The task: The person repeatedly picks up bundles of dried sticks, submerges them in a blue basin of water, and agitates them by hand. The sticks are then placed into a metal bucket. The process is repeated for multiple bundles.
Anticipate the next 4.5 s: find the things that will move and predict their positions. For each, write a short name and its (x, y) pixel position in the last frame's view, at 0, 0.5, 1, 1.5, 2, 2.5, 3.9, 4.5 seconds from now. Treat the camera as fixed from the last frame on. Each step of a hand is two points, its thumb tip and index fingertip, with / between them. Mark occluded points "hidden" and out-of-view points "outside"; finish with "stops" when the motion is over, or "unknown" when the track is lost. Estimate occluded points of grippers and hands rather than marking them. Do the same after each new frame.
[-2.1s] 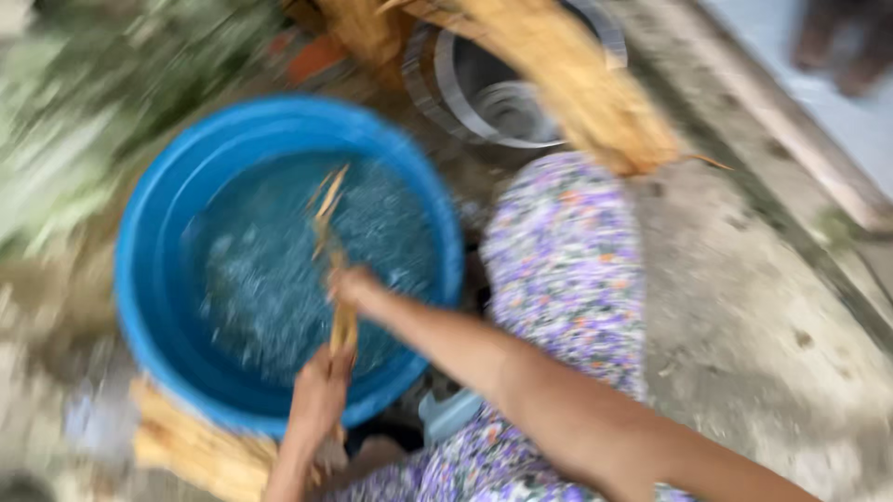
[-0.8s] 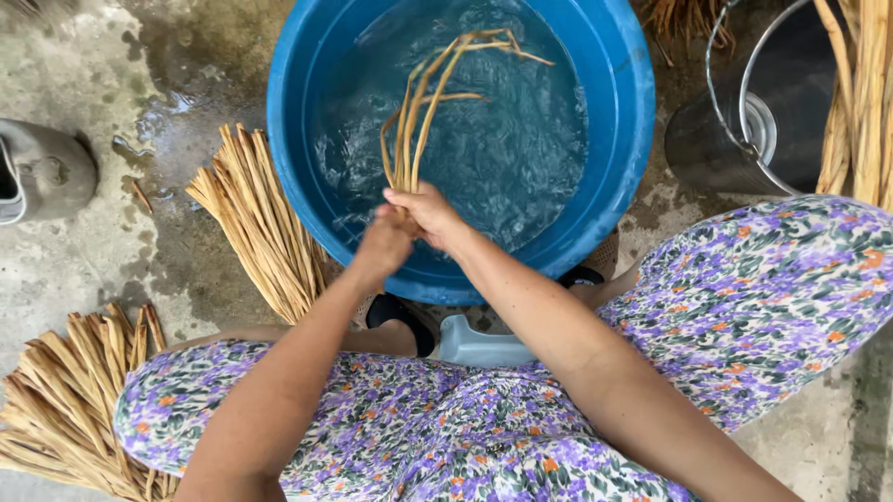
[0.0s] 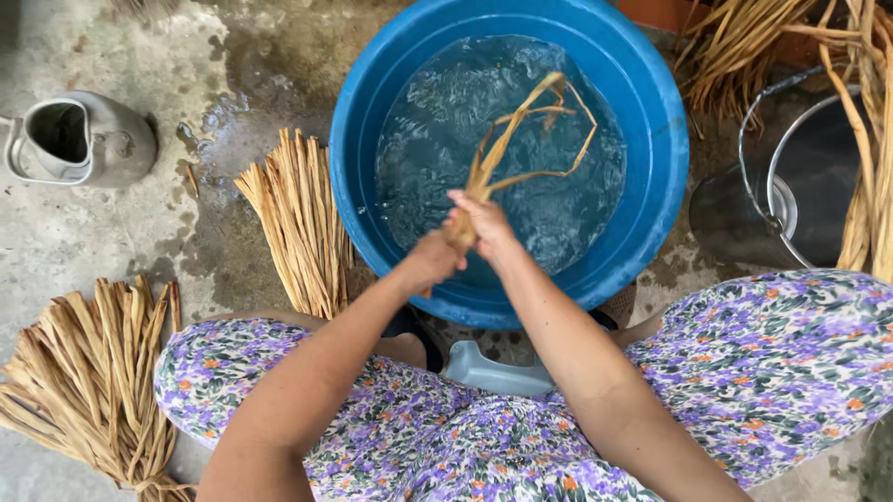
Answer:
small bunch of dried stalks: (500, 146) (455, 132) (414, 115) (422, 123) (431, 126) (442, 136) (444, 163) (523, 155)
left hand: (467, 254)/(471, 247) (428, 199)/(436, 184) (425, 159)/(429, 145) (434, 162)/(444, 156) (438, 176)/(445, 170) (438, 214)/(439, 230) (397, 204)/(395, 215) (457, 251)/(452, 239)
right hand: (452, 188)/(446, 184) (549, 155)/(519, 167) (427, 217)/(432, 213) (438, 196)/(433, 203) (447, 197)/(443, 192) (431, 194)/(428, 201) (558, 172)/(540, 189) (536, 222)/(528, 216)

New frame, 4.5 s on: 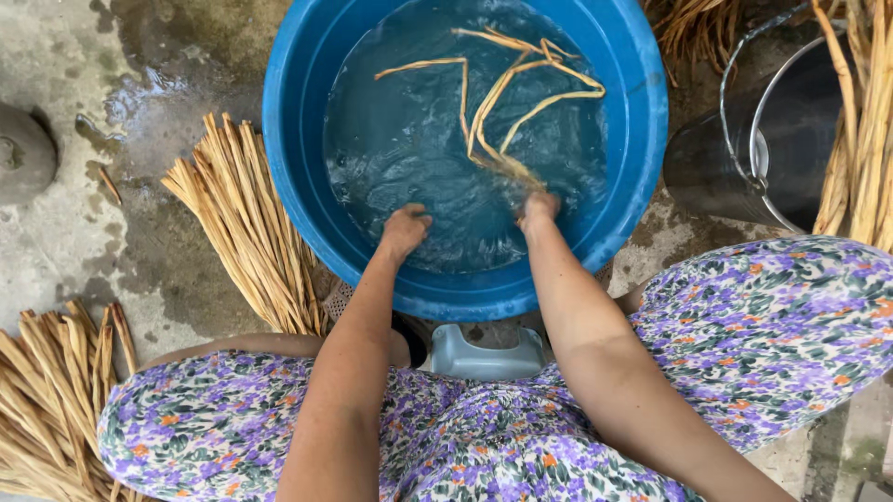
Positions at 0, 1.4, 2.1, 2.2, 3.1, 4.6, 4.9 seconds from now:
left hand: (439, 212)/(432, 200) outside (100, 21)/(107, 4) (101, 103)/(100, 85) (292, 249)/(276, 264) (379, 70)/(412, 25) (397, 161)/(378, 139)

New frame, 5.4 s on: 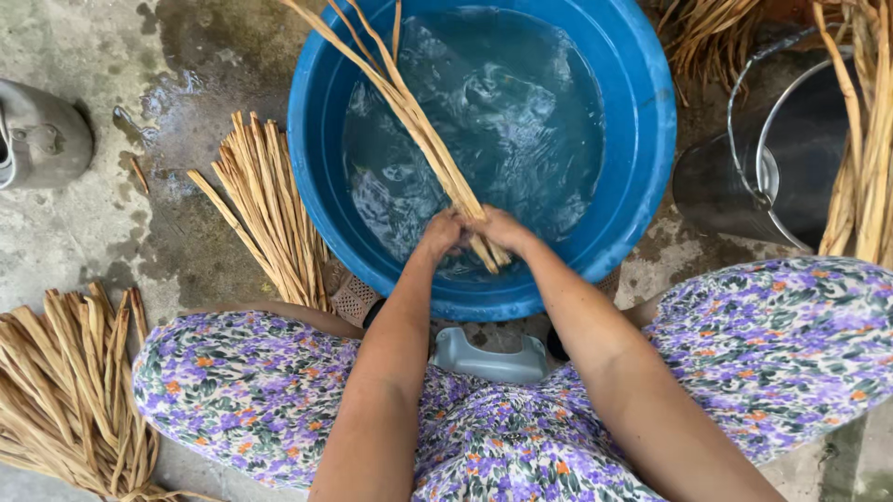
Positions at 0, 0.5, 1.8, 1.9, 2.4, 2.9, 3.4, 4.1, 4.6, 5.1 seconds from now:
small bunch of dried stalks: (416, 125) (454, 134) (461, 115) (476, 124) (489, 196) (497, 189) (436, 127) (447, 141) (487, 208) (432, 138)
left hand: (469, 206)/(473, 206) (468, 206)/(467, 210) (469, 182)/(474, 190) (482, 199)/(477, 208) (381, 244)/(394, 228) (482, 251)/(472, 262) (404, 207)/(409, 201) (435, 244)/(443, 245) (411, 257)/(419, 262) (410, 218)/(418, 241)
right hand: (448, 216)/(457, 204) (443, 215)/(446, 220) (478, 156)/(457, 162) (452, 157)/(432, 177) (599, 128)/(560, 143) (482, 134)/(468, 141) (492, 125)/(455, 144) (416, 178)/(421, 165) (578, 131)/(565, 125) (391, 175)/(385, 184)

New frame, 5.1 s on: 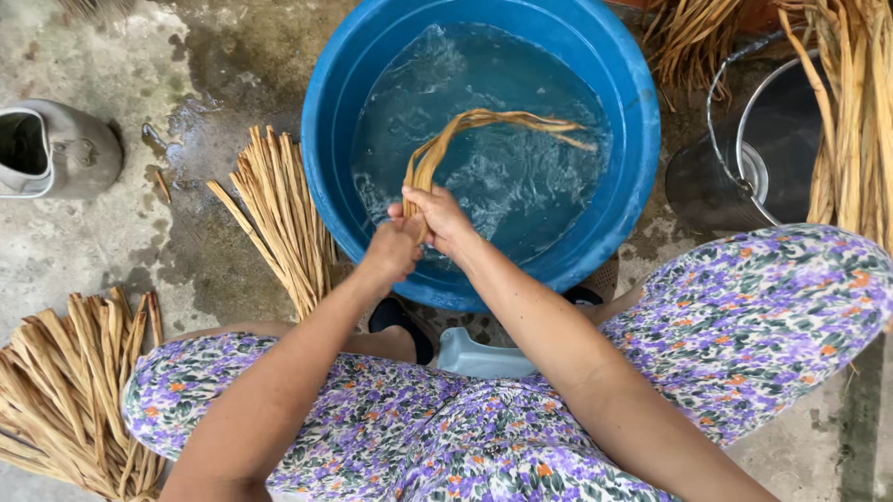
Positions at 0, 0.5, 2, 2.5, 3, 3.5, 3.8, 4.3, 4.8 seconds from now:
small bunch of dried stalks: (440, 142) (439, 147) (450, 126) (459, 139) (460, 146) (451, 146) (453, 143) (451, 137) (445, 125)
left hand: (418, 216)/(425, 239) (386, 211)/(399, 218) (427, 197)/(436, 204) (445, 212)/(444, 214) (454, 232)/(458, 229) (461, 236)/(450, 241) (464, 233)/(455, 220) (473, 261)/(463, 258) (468, 235)/(469, 234)
right hand: (400, 174)/(395, 184) (558, 133)/(527, 159) (465, 150)/(446, 164) (444, 196)/(440, 185) (449, 229)/(449, 229) (445, 242)/(443, 237) (450, 249)/(448, 245) (449, 252)/(450, 249) (446, 236)/(440, 230)

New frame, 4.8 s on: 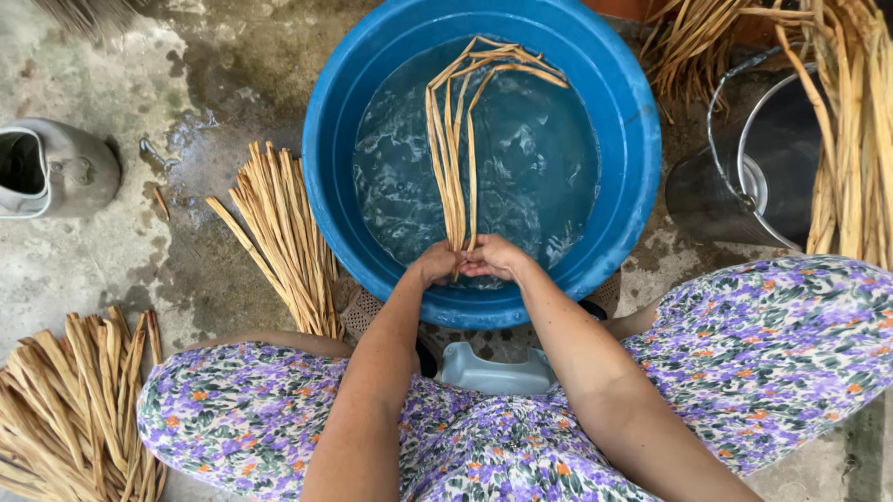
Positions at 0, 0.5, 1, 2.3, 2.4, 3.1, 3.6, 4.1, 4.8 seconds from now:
small bunch of dried stalks: (449, 139) (447, 139) (461, 138) (522, 217) (523, 212) (466, 164) (505, 194) (457, 150) (459, 145)
left hand: (473, 248)/(473, 247) (449, 249)/(453, 252) (488, 241)/(487, 259) (484, 277)/(467, 302) (480, 272)/(462, 292) (455, 227)/(450, 253) (481, 255)/(470, 272) (445, 212)/(450, 237) (437, 217)/(459, 224)
right hand: (451, 251)/(444, 244) (501, 218)/(502, 220) (450, 210)/(449, 212) (518, 153)/(510, 158) (548, 145)/(533, 142) (435, 171)/(424, 176) (521, 154)/(495, 164) (433, 187)/(419, 184) (438, 182)/(421, 173)

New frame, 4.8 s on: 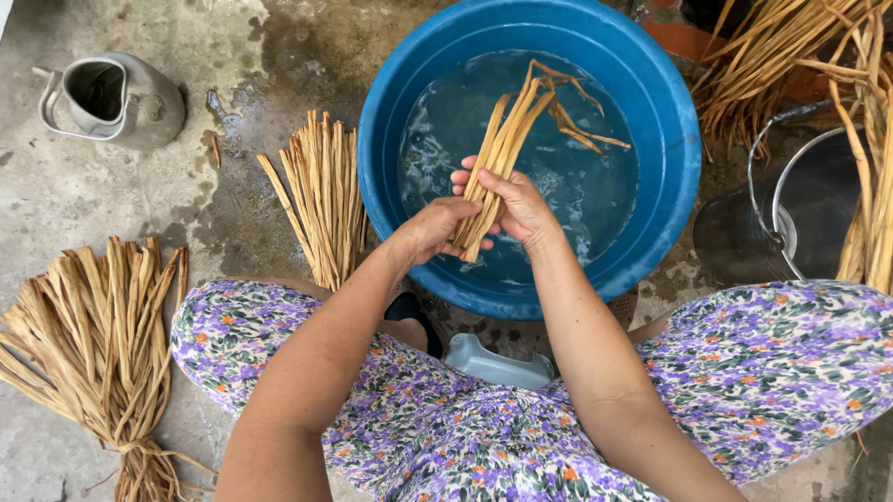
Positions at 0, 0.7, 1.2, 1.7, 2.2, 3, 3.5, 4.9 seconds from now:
small bunch of dried stalks: (508, 139) (561, 212) (495, 149) (507, 157) (548, 217) (553, 223) (532, 158) (457, 198)
left hand: (474, 203)/(492, 216) (497, 237)/(486, 257) (485, 207)/(476, 228) (444, 201)/(442, 230) (492, 270)/(481, 294) (487, 264)/(477, 287) (456, 217)/(450, 212) (451, 150)/(458, 158)
right hand: (482, 169)/(467, 160) (609, 164)/(604, 162) (471, 160)/(460, 158) (613, 157)/(554, 167) (563, 163)/(551, 165) (585, 162)/(577, 172) (472, 223)/(477, 213) (500, 251)/(511, 258)

